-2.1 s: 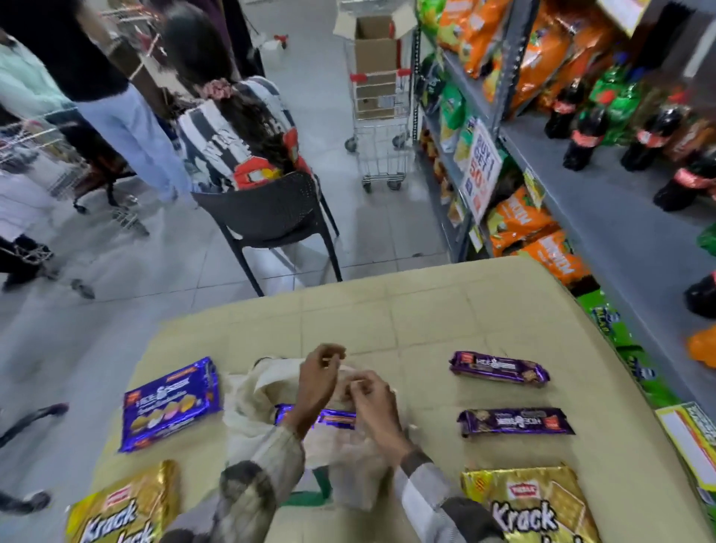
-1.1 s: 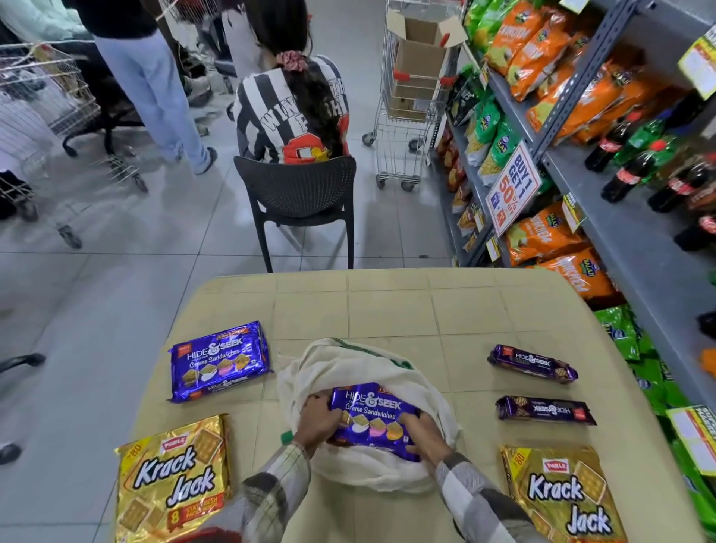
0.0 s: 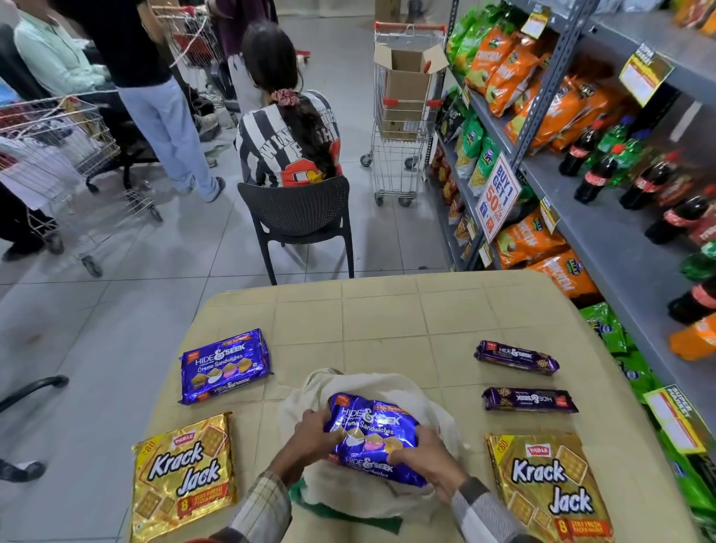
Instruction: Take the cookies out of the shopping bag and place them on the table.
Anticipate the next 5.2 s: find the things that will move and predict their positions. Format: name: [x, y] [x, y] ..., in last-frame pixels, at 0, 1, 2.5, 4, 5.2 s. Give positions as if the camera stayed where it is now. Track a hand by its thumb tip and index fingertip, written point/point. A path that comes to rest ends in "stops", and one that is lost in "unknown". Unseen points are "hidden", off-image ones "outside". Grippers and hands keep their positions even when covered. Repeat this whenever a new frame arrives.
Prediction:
blue Hide & Seek creme sandwich pack: [375, 434] [363, 442] [396, 444] [348, 330] [349, 335]
gold Krack Jack pack: [183, 475] [183, 475] [183, 475] [183, 475] [213, 426]
left hand: [343, 432]/[338, 431] [326, 440]/[317, 418] [341, 428]/[341, 408] [316, 343]/[312, 325] [150, 424]/[159, 424]
right hand: [390, 465]/[398, 448] [383, 442]/[389, 442] [412, 426]/[428, 426] [358, 347]/[386, 321] [206, 466]/[216, 446]

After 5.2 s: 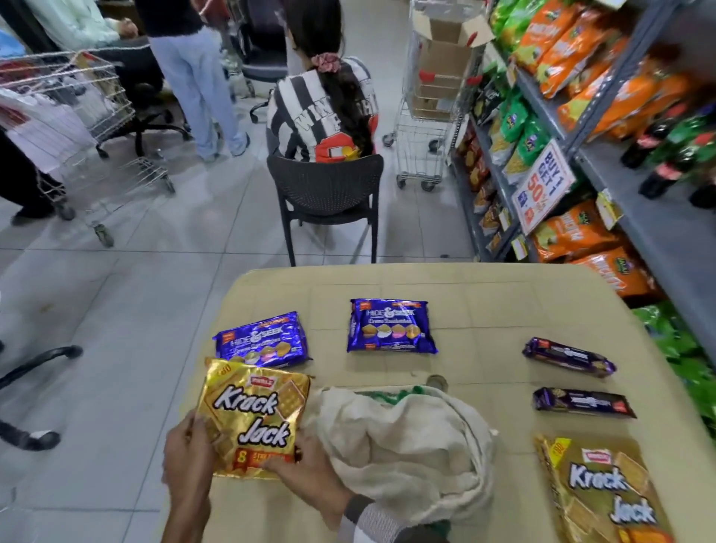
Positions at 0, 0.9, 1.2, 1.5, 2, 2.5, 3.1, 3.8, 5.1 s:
gold Krack Jack pack: [254, 416] [588, 453] [584, 492] [568, 486] [556, 483] stops
slim purple Hide & Seek pack: [583, 402] [583, 402] [583, 402] [583, 402] [583, 402] [581, 401] [592, 394] [581, 351] [559, 349]
left hand: [195, 415]/[201, 414] [614, 478]/[603, 467] [633, 528]/[608, 500] [616, 524]/[600, 501] [576, 487]/[540, 459] [563, 402]/[544, 377] [597, 408]/[582, 389] [568, 333]/[552, 337] [541, 324]/[532, 331]
right hand: [260, 465]/[265, 441] [671, 491]/[674, 479] [681, 530]/[683, 511] [663, 528]/[665, 507] [674, 499]/[684, 488] [634, 413]/[636, 408] [632, 372]/[630, 377] [581, 363]/[566, 343] [597, 367]/[601, 332]

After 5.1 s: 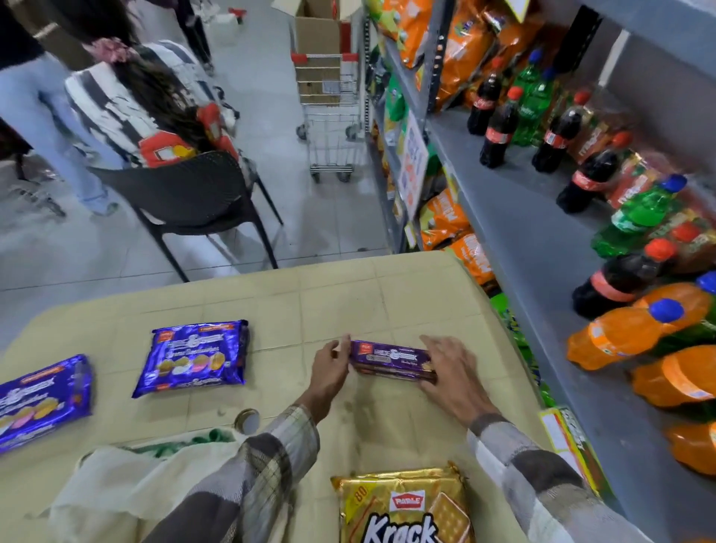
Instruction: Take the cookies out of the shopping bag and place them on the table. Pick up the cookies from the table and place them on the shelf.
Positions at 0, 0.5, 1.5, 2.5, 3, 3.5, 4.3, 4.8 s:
blue Hide & Seek creme sandwich pack: [194, 357] [194, 357] [194, 357] [187, 387] hidden hidden hidden hidden
blue Hide & Seek creme sandwich pack: [43, 402] [43, 402] [14, 411] [181, 353] hidden hidden hidden hidden
left hand: [344, 336]/[347, 343] [83, 434]/[103, 429] outside [130, 377]/[129, 364] unknown
right hand: [414, 378]/[422, 334] [310, 394]/[309, 355] outside/[3, 402] [182, 367]/[208, 341] unknown

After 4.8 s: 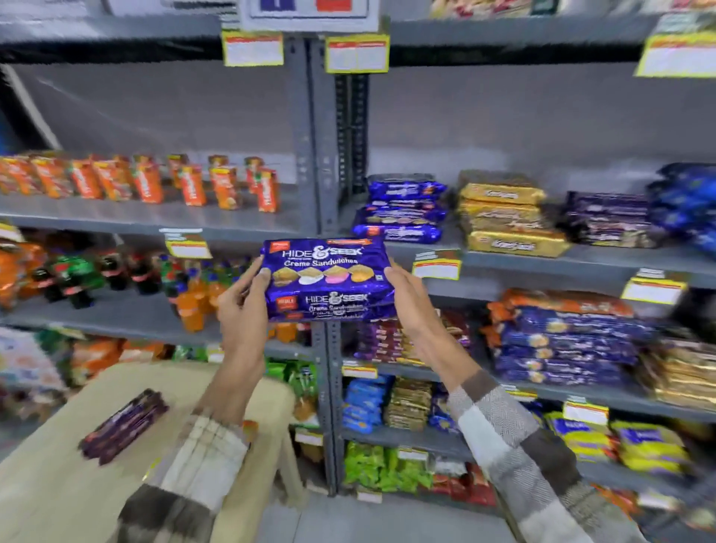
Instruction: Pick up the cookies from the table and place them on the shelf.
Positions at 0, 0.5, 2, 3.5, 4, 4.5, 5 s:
blue Hide & Seek creme sandwich pack: [332, 312] [402, 236] [408, 213] stops
blue Hide & Seek creme sandwich pack: [328, 272] [403, 205] [404, 190] stops
gold Krack Jack pack: [202, 447] [202, 447] [202, 447] [204, 448] [189, 439] [145, 408] [204, 339]
left hand: [272, 269]/[270, 256] [355, 195]/[353, 188] [343, 198]/[335, 182] [179, 437]/[185, 458] [143, 460]/[173, 452] [99, 439]/[123, 426] [156, 350]/[181, 344]
right hand: [390, 267]/[384, 258] [455, 202]/[455, 192] [359, 194]/[366, 172] [201, 426]/[215, 424] [183, 410]/[193, 418] [165, 375]/[163, 385] [252, 319]/[244, 319]

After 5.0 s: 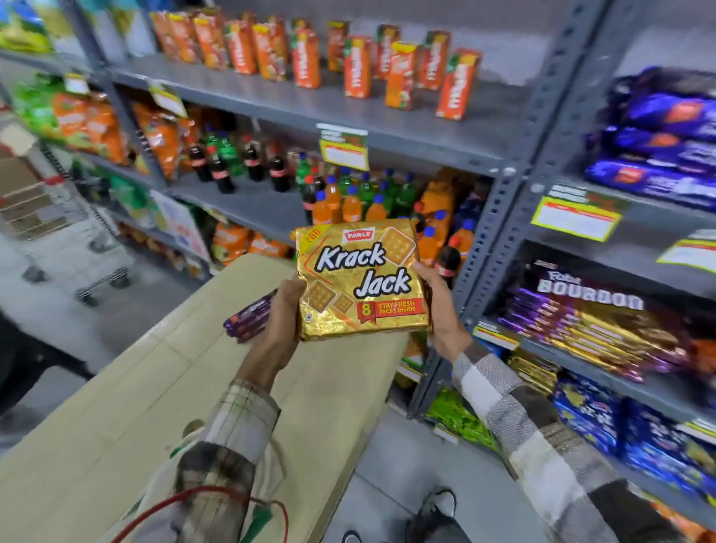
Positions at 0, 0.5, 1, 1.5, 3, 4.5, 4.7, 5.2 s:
gold Krack Jack pack: [360, 278] outside outside outside outside stops
slim purple Hide & Seek pack: [251, 312] [251, 312] [251, 312] [251, 312] [251, 312] [251, 312] [259, 311] [269, 317]
left hand: [311, 280]/[337, 278] [691, 231]/[689, 184] outside outside outside [241, 336]/[218, 317] [244, 334]/[232, 317] [248, 335]/[249, 330]
right hand: [418, 267]/[404, 263] outside outside outside outside [291, 299]/[280, 277] [289, 305]/[272, 291] [287, 315]/[279, 307]

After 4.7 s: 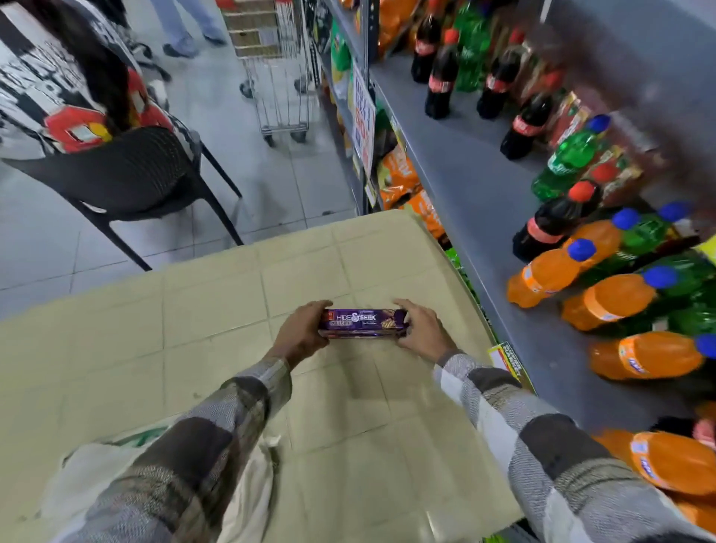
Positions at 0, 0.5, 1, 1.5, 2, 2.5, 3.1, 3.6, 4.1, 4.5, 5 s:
slim purple Hide & Seek pack: [362, 320] [367, 339] [387, 377] outside hidden hidden hidden hidden hidden hidden hidden
left hand: [324, 344]/[329, 307] [329, 348]/[334, 341] [336, 374]/[347, 354] outside unknown
right hand: [400, 343]/[394, 304] [387, 358]/[386, 337] [410, 416]/[417, 387] outside unknown

